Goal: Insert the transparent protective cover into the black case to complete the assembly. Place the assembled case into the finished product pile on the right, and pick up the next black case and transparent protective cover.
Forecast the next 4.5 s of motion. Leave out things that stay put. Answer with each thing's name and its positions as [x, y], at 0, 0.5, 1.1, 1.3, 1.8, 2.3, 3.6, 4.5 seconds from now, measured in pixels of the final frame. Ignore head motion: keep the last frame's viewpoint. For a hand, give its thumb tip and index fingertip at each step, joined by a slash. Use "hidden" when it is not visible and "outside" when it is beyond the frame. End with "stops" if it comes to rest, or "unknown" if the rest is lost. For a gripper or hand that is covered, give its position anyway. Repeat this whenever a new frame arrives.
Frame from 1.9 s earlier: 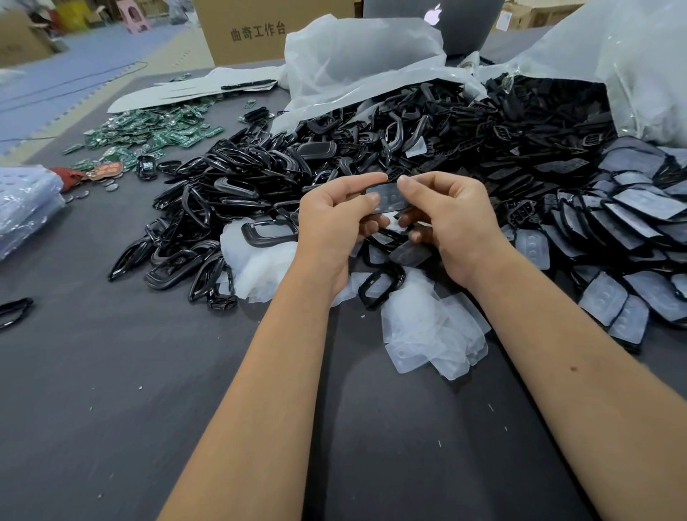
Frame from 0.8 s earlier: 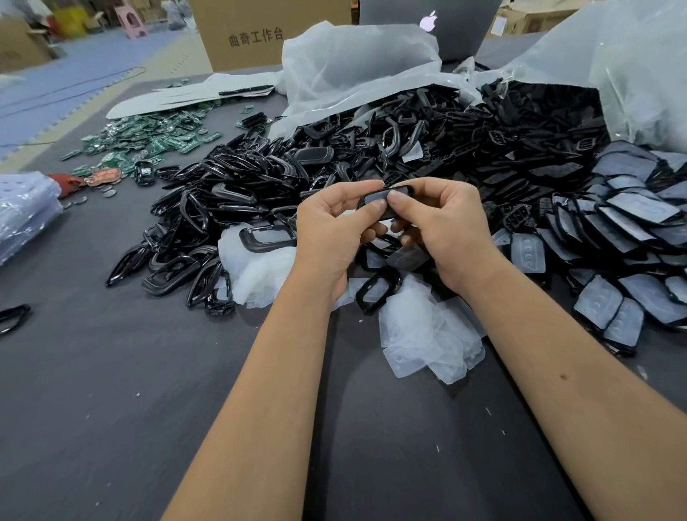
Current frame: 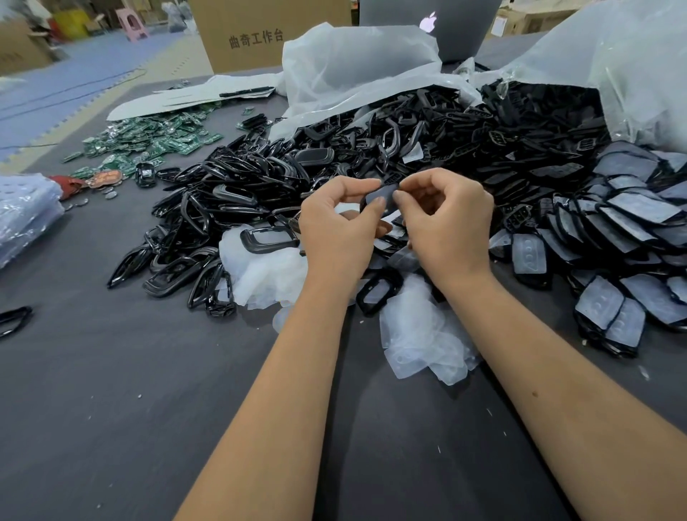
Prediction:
black key fob case with clear cover: [383, 198] [387, 193] [388, 205] [388, 211] [365, 190] [369, 191] [682, 170] [654, 197]
left hand: [378, 205]/[377, 190] [373, 202]/[379, 186] [383, 209]/[388, 197] [371, 212]/[379, 202] [332, 172]/[356, 193] [350, 189]/[367, 193] [646, 182]/outside [393, 199]/[396, 195]
right hand: [401, 191]/[401, 190] [400, 190]/[411, 181] [390, 190]/[409, 206] [398, 193]/[403, 212] [380, 199]/[377, 198] [388, 207]/[378, 193] outside/[650, 160] [447, 221]/[443, 210]

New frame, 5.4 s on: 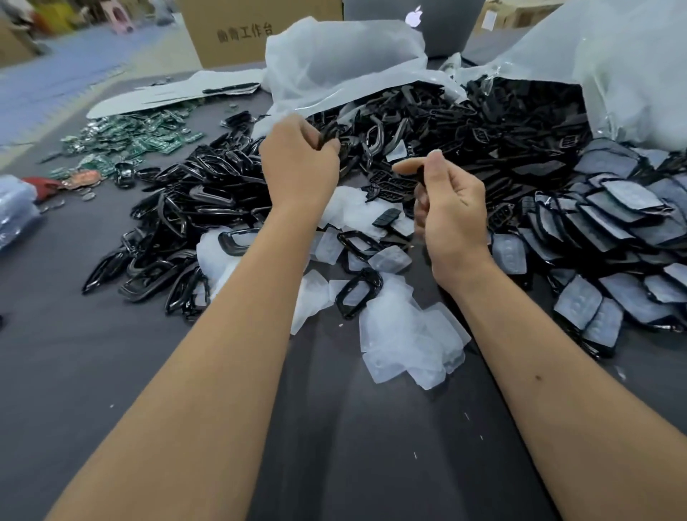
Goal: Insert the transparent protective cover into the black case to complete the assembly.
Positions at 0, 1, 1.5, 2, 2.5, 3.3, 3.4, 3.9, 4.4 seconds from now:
black key fob case frame: [327, 135] [317, 185] [327, 204] [354, 212] [354, 213] [366, 205] [365, 200] [370, 209] [369, 210]
small black button insert: hidden [383, 191] [378, 195] [360, 203] [355, 212] hidden hidden hidden hidden
left hand: [330, 138]/[319, 147] [326, 178]/[335, 199] [312, 186]/[336, 190] [335, 212]/[345, 204] [334, 216]/[354, 206] [355, 218]/[356, 208] [355, 216]/[354, 206] [358, 216]/[363, 211] [359, 219]/[357, 212]
right hand: [433, 156]/[398, 172] [374, 206]/[377, 207] [369, 210]/[369, 180] [373, 207]/[361, 194] [369, 210]/[368, 205] [368, 204]/[393, 186] [369, 204]/[381, 195] [374, 214]/[380, 210] [372, 217]/[377, 206]

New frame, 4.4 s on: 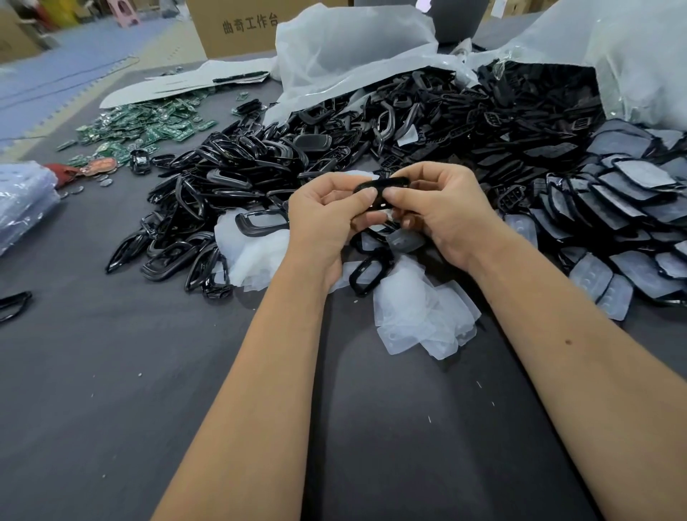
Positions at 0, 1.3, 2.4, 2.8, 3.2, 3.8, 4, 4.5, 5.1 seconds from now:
black key fob case frame: [382, 191] [342, 171] [354, 166] [350, 168] [339, 166] [340, 167] [344, 170] [359, 176] [371, 182]
transparent protective cover: hidden hidden [442, 172] [410, 192] [408, 186] [404, 178] [420, 173] [379, 181] [372, 182]
left hand: [372, 199]/[370, 192] [338, 183]/[328, 177] [347, 179]/[338, 170] [341, 181]/[334, 173] [332, 178]/[324, 169] [334, 178]/[323, 171] [337, 181]/[328, 173] [350, 191]/[349, 172] [336, 161]/[364, 170]
right hand: [385, 198]/[390, 187] [383, 222]/[393, 215] [403, 185]/[424, 168] [373, 202]/[387, 174] [387, 193]/[398, 165] [385, 190]/[407, 187] [398, 189]/[425, 186] [387, 179]/[395, 170] [384, 174]/[395, 177]

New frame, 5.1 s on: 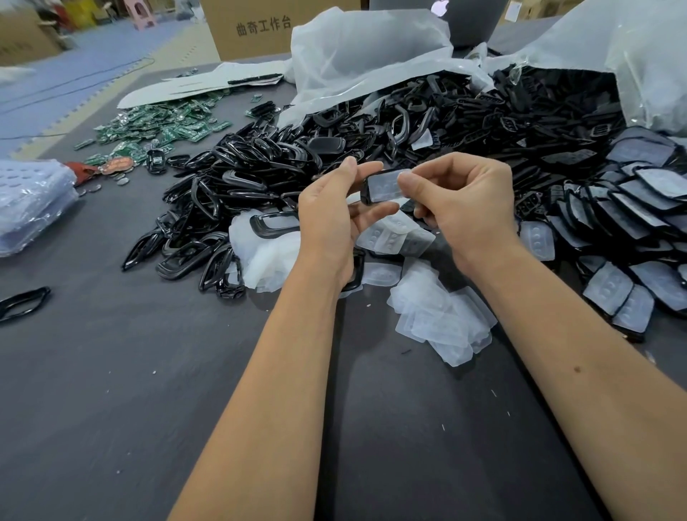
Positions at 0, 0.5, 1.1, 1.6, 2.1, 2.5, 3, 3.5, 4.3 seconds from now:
transparent protective cover: [388, 186] [391, 187] [392, 191] [394, 190] [392, 195] [392, 197] [375, 193] hidden hidden
left hand: [351, 165]/[380, 174] [382, 190]/[386, 177] [384, 198]/[385, 181] [383, 191]/[388, 178] [384, 199]/[384, 186] [390, 203]/[388, 188] [364, 191]/[368, 187] [370, 178]/[375, 176] [373, 178]/[380, 180]
right hand: [400, 178]/[410, 182] [402, 176]/[414, 184] [399, 183]/[417, 193] [397, 184]/[412, 187] [417, 182]/[405, 195] [401, 183]/[404, 196] [384, 206]/[381, 187] [398, 191]/[388, 184] [402, 196]/[406, 170]

